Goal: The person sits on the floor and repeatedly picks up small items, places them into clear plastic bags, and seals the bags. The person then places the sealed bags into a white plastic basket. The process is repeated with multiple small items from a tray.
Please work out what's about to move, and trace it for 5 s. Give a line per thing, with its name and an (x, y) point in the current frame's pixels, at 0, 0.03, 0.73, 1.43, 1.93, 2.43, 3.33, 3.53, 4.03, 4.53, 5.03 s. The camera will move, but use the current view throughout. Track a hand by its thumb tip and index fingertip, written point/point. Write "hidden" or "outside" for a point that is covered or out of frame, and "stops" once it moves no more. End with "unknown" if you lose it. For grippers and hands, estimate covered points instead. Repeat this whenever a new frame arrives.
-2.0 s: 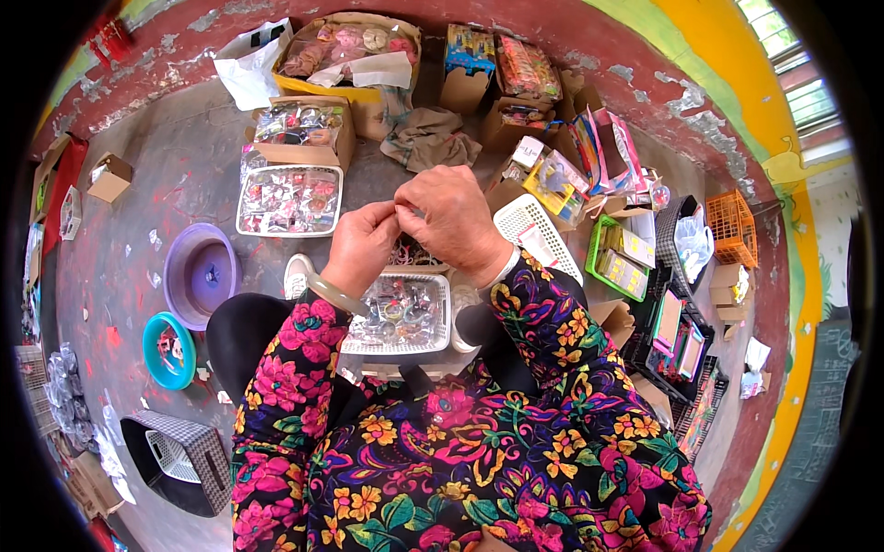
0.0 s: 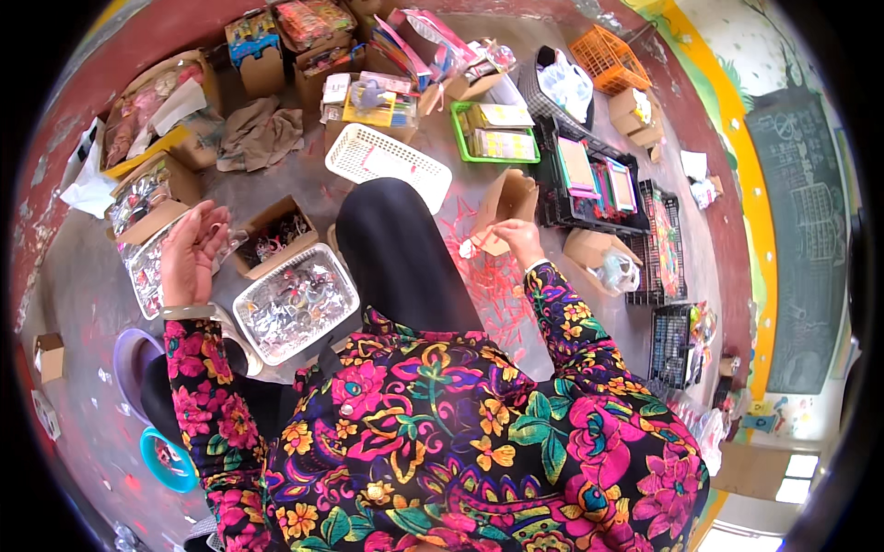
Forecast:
clear plastic bag with pink hair tie: (229, 243) (231, 244) (238, 241) (234, 242) (233, 244) (237, 240) (213, 211) (195, 219) (212, 212) (216, 221) (220, 227)
left hand: (194, 215)/(209, 205) (194, 215)/(209, 206) (203, 212)/(217, 205) (199, 216)/(214, 209) (198, 216)/(212, 209) (202, 212)/(219, 205) (175, 214)/(190, 197) (163, 220)/(175, 201) (187, 215)/(193, 203) (188, 217)/(199, 206) (191, 219)/(201, 204)
right hand: (494, 226)/(493, 225) (498, 234)/(497, 233) (504, 273)/(503, 271) (504, 259)/(499, 259) (501, 251)/(493, 253) (504, 240)/(496, 242) (219, 198)/(220, 185) (199, 195)/(199, 197) (216, 183)/(213, 186) (216, 189)/(213, 192) (219, 191)/(210, 187)

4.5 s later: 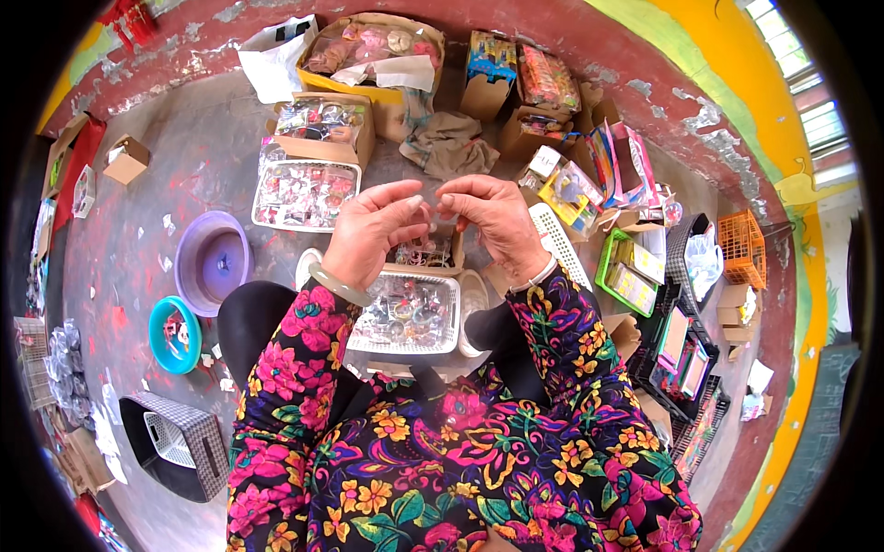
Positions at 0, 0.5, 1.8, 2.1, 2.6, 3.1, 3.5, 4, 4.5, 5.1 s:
clear plastic bag with pink hair tie: (430, 221) (428, 228) (429, 238) (428, 221) (430, 221) (431, 245) (438, 239) (430, 232) (433, 254) (427, 245)
left hand: (407, 198)/(420, 194) (407, 200)/(420, 194) (400, 197)/(413, 196) (410, 197)/(421, 199) (407, 192)/(426, 198) (432, 233)/(429, 224) (423, 229)/(426, 228) (416, 206)/(427, 219) (424, 236)/(423, 233) (415, 217)/(419, 222)
right hand: (449, 196)/(441, 193) (451, 200)/(441, 187) (462, 193)/(448, 185) (439, 201)/(435, 197) (452, 195)/(444, 200) (442, 227)/(440, 225) (452, 221)/(450, 218) (464, 194)/(459, 191) (436, 243)/(442, 241) (449, 224)/(447, 225)

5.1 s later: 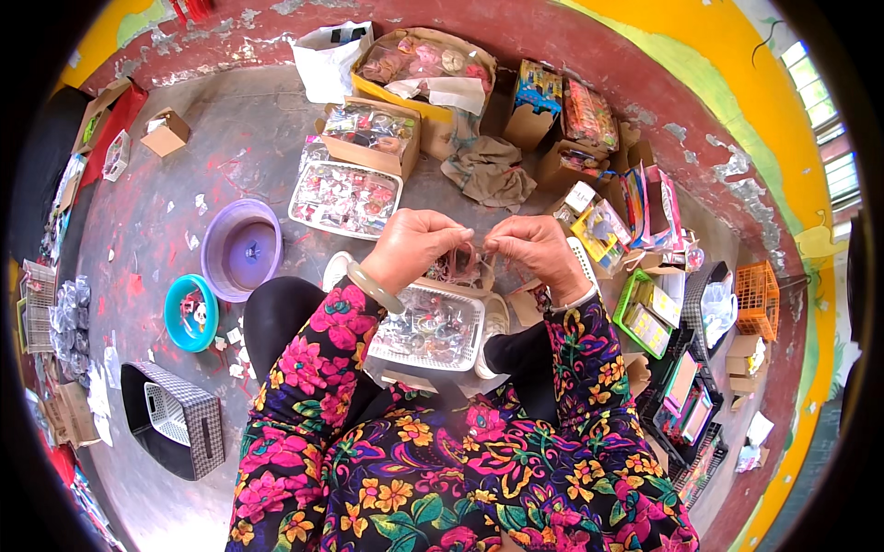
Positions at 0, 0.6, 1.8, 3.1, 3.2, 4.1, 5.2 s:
clear plastic bag with pink hair tie: (471, 262) (456, 214) (465, 218) (464, 216) (463, 218) (466, 220) hidden
left hand: (464, 234)/(466, 239) (428, 193)/(439, 199) (451, 225)/(459, 226) (453, 226)/(461, 222) (454, 225)/(463, 221) (457, 230)/(467, 219) (427, 201)/(437, 198)
right hand: (494, 245)/(491, 246) (482, 230)/(470, 220) (485, 230)/(478, 230) (483, 227)/(480, 234) (482, 229)/(479, 237) (492, 226)/(489, 230) (482, 269)/(480, 269)

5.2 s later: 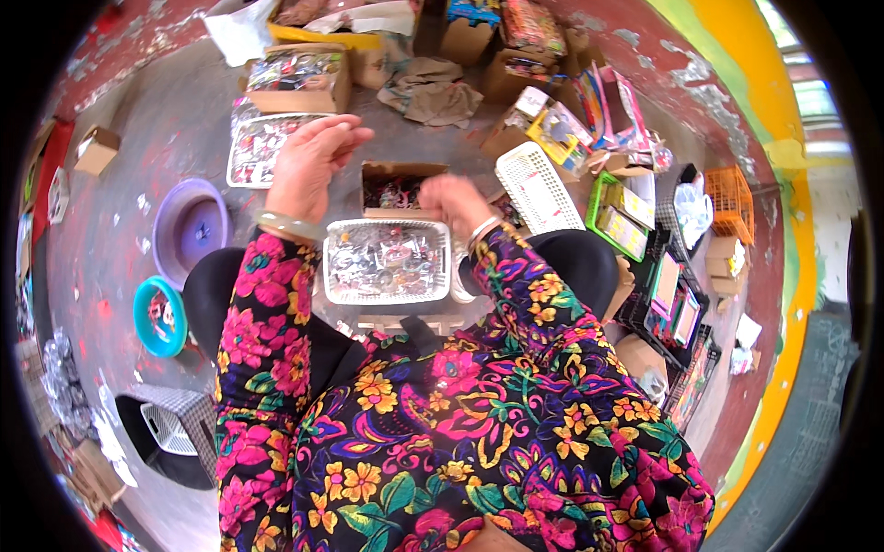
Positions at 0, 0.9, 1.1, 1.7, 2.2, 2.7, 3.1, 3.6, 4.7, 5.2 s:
stack of clear bags with red strips: (547, 221) (547, 221) (552, 189) (599, 104) (380, 129) (416, 168) (418, 173) (405, 166) (361, 149) (365, 147)
left hand: (342, 125)/(356, 120) (370, 134)/(383, 137) (374, 137)/(386, 140) (398, 138)/(410, 139) (366, 137)/(380, 133) (385, 162)/(392, 150) (388, 167)/(394, 153) (381, 163)/(387, 146) (344, 146)/(346, 133) (360, 143)/(366, 138)
right hand: (428, 188)/(426, 189) (534, 206)/(542, 205) (531, 210)/(536, 208) (544, 137)/(529, 132) (400, 145)/(409, 134) (387, 149)/(395, 157) (389, 151)/(402, 162) (390, 147)/(403, 158) (383, 168)/(397, 174) (397, 162)/(402, 165)

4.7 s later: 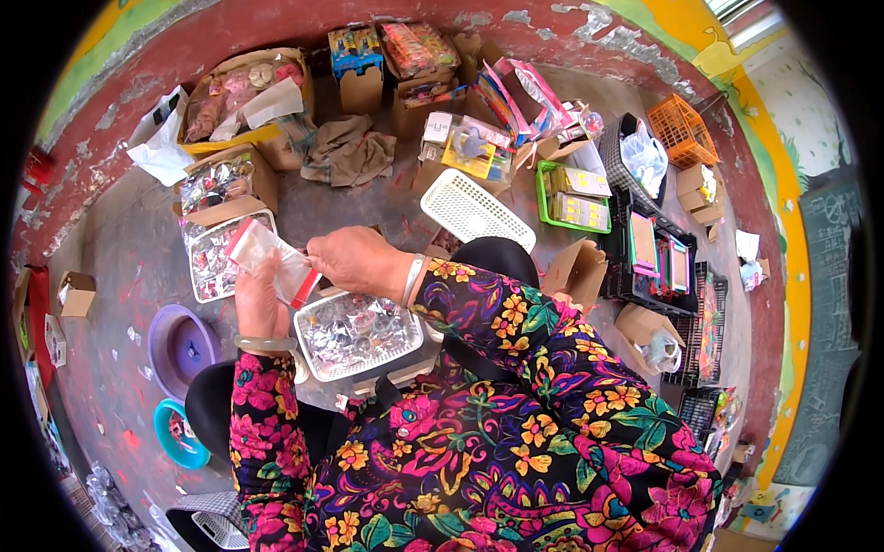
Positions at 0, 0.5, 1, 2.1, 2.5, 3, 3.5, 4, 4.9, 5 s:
stack of clear bags with red strips: (274, 262) (281, 260) (276, 252) (256, 246) (393, 152) (474, 215) (473, 210) (473, 222) stops
single clear bag with red strip: hidden hidden hidden (238, 276) (265, 245) (279, 244) (285, 252) (286, 251) (293, 258) (295, 259)
left hand: (271, 253)/(271, 239) (280, 249)/(284, 242) (281, 243)/(288, 230) (224, 243)/(242, 221) (246, 229)/(280, 219) (268, 232)/(295, 228) (277, 237)/(299, 234) (281, 236)/(302, 233) (316, 278)/(320, 251) (319, 278)/(322, 254)
right hand: (307, 262)/(324, 261) (316, 254)/(322, 254) (307, 246)/(306, 250) (309, 241)/(313, 252) (442, 166)/(442, 172) (494, 216)/(499, 219) (496, 211)/(498, 215) (513, 197)/(512, 211) (315, 270)/(296, 261) (320, 267)/(304, 256)

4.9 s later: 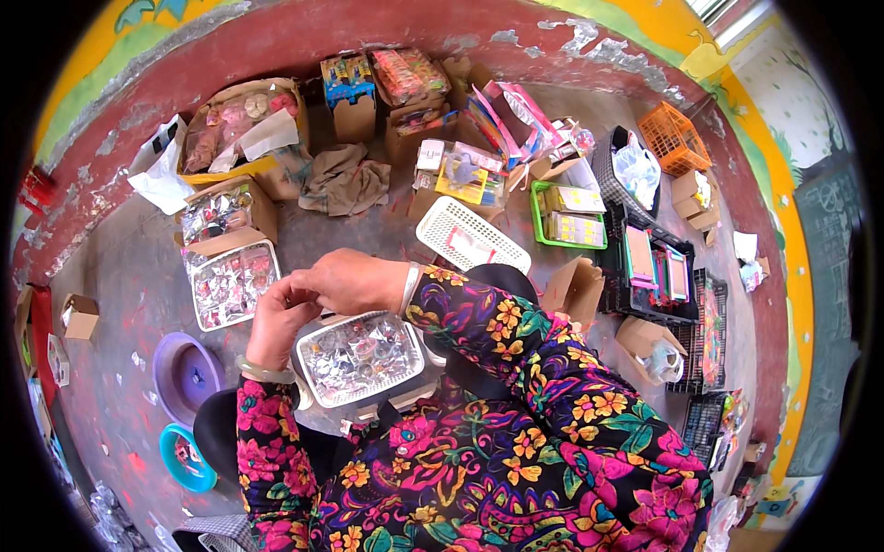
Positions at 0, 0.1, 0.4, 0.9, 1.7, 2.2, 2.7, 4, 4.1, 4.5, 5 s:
single clear bag with red strip: (294, 290) (296, 290) (319, 284) (318, 279) (310, 285) (311, 279) (317, 284) hidden hidden (354, 284) (350, 286)
left hand: (317, 309)/(319, 282) (320, 308)/(322, 285) (315, 290)/(322, 288) (305, 283)/(313, 279) (301, 281)/(309, 277) (298, 278)/(312, 271) (315, 282)/(323, 276) (333, 278)/(339, 278) (333, 278)/(337, 271) (332, 280)/(325, 260) (339, 291)/(339, 276)
right hand: (315, 301)/(297, 292) (320, 297)/(305, 288) (323, 271)/(319, 264) (325, 278)/(329, 278) (323, 282)/(325, 281) (325, 268)/(326, 272) (321, 269)/(325, 271) (338, 280)/(323, 263) (334, 276)/(321, 261) (337, 263)/(337, 259) (340, 278)/(353, 272)

